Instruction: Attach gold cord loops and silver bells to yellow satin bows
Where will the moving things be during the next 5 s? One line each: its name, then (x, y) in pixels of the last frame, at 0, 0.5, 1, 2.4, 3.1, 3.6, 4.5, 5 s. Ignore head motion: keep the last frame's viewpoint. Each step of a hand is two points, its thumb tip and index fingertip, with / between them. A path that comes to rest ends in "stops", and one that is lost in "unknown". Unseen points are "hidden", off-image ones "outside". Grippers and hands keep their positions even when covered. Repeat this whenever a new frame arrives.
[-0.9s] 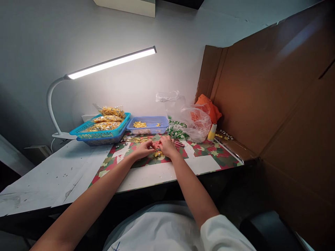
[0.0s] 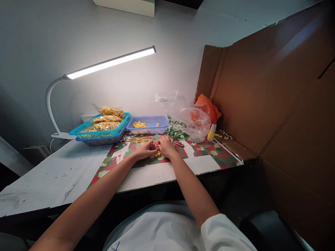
dark red thread snips: (178, 144) (178, 144) (178, 144) (178, 144) (175, 142) (177, 138) (163, 148) (163, 146)

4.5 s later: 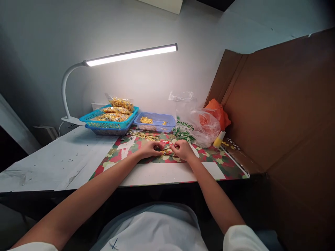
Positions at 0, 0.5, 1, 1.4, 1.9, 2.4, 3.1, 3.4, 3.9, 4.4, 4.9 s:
yellow satin bow: (165, 152) (165, 152) (166, 152) (165, 152) (166, 152) (165, 153) (163, 154) (163, 151) (164, 141) stops
dark red thread snips: (169, 148) (169, 145) (168, 147) (167, 147) (168, 147) (168, 147) (175, 147) (178, 147) (182, 148) stops
gold cord loop: hidden hidden hidden hidden hidden hidden hidden (155, 139) (161, 142) stops
left hand: (164, 150)/(163, 150) (164, 150)/(163, 149) (164, 151)/(164, 149) (164, 150)/(163, 150) (164, 150)/(164, 149) (163, 148)/(163, 146) (149, 138)/(146, 134) (155, 138)/(154, 138) (164, 144)/(165, 145) (162, 141)/(163, 143) (162, 143)/(161, 144)
right hand: (171, 147)/(176, 151) (168, 145)/(175, 149) (167, 146)/(172, 148) (167, 146)/(170, 147) (167, 145)/(169, 146) (169, 144)/(172, 145) (164, 146)/(168, 147) (162, 142)/(164, 142) (163, 137)/(163, 139) (165, 137)/(165, 140) (164, 145)/(166, 147)

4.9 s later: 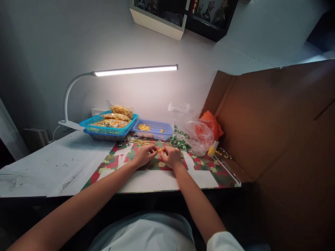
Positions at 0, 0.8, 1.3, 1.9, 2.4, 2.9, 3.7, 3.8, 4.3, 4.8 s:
yellow satin bow: (160, 150) (162, 149) (161, 148) (161, 150) (160, 148) (160, 151) (158, 161) (158, 167) (153, 172) (153, 173)
dark red thread snips: (179, 156) (179, 156) (179, 156) (179, 156) (179, 156) (180, 152) (181, 145) (183, 158) (166, 175) (163, 176)
gold cord loop: (159, 150) (160, 148) (159, 148) (158, 149) (157, 148) (158, 148) (154, 162) (153, 168) hidden hidden
left hand: (159, 151)/(158, 152) (160, 148)/(159, 150) (160, 149)/(158, 151) (159, 149)/(156, 149) (158, 147)/(156, 147) (158, 148)/(158, 149) (158, 168)/(157, 163) (159, 173)/(157, 167) (153, 179)/(154, 172) (154, 179)/(155, 172)
right hand: (161, 152)/(163, 154) (159, 149)/(161, 147) (158, 150)/(159, 149) (158, 151)/(159, 150) (158, 149)/(160, 147) (166, 149)/(168, 149) (182, 147)/(177, 148) (183, 159)/(178, 157) (169, 179)/(168, 170) (167, 180)/(165, 172)

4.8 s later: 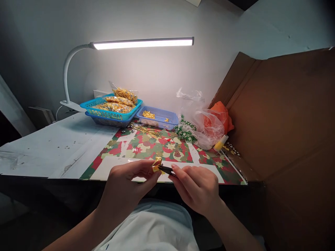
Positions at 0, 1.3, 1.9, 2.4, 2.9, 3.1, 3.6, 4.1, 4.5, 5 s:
yellow satin bow: (157, 165) (162, 163) (160, 156) (162, 160) (161, 158) (159, 158) (162, 158) (161, 159) (157, 161) (159, 165)
dark red thread snips: (168, 170) (169, 163) (169, 155) (171, 151) (175, 153) (175, 154) (184, 171) (184, 165) (178, 167) (174, 169)
left hand: (159, 173)/(160, 165) (159, 170)/(160, 174) (162, 159)/(161, 160) (162, 163)/(158, 160) (160, 163)/(159, 162) (161, 163)/(159, 162) (158, 161)/(156, 167) (158, 162)/(157, 167) (156, 160)/(154, 168) (158, 166)/(154, 176)
right hand: (173, 176)/(172, 166) (170, 168)/(169, 166) (169, 156)/(169, 159) (165, 154)/(167, 159) (166, 154)/(166, 157) (166, 154)/(166, 158) (164, 164)/(179, 173) (164, 161)/(177, 169) (168, 172)/(175, 176) (168, 172)/(177, 176)

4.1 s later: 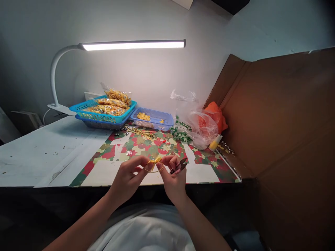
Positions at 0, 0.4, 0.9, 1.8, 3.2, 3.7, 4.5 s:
yellow satin bow: (155, 161) (151, 164) (153, 168) (154, 171) (155, 165) (154, 162) (152, 155)
dark red thread snips: (179, 167) (172, 169) (168, 171) (169, 171) (165, 163) (165, 160) (171, 147)
left hand: (152, 164)/(152, 170) (150, 162)/(148, 171) (152, 169)/(149, 179) (154, 170)/(150, 180) (153, 164)/(148, 173) (153, 161)/(150, 168) (149, 153)/(149, 160)
right hand: (158, 163)/(172, 171) (163, 174)/(170, 178) (163, 174)/(171, 178) (163, 174)/(174, 178) (160, 167)/(169, 169) (161, 160)/(170, 164) (155, 155)/(168, 156)

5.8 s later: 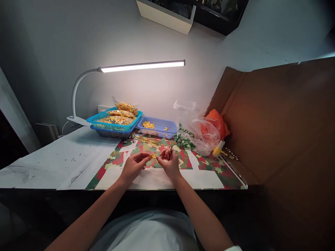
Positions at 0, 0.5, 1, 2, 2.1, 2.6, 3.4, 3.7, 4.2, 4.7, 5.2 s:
yellow satin bow: (153, 157) (155, 157) (155, 158) (152, 156) (153, 156) (165, 127) (167, 129) stops
dark red thread snips: (171, 153) (169, 151) (168, 154) (175, 148) (171, 150) (174, 150) (157, 161) stops
bunch of yellow satin bows: (149, 125) (149, 125) (149, 125) (149, 125) (149, 125) (149, 125) (149, 125) (149, 125) (152, 121) (155, 118) (137, 146)
left hand: (153, 157)/(151, 157) (155, 160)/(154, 159) (154, 158)/(153, 160) (150, 156)/(148, 161) (150, 156)/(148, 161) (164, 128)/(162, 127) (145, 138)/(145, 134) (141, 135)/(140, 133) (142, 135)/(142, 134) (138, 131)/(138, 130) (135, 131)/(134, 130)
right hand: (156, 157)/(167, 158) (154, 156)/(163, 159) (156, 158)/(165, 161) (160, 151)/(169, 157) (157, 154)/(167, 158) (164, 148)/(164, 151) (159, 163)/(158, 162) (154, 132)/(156, 129) unknown

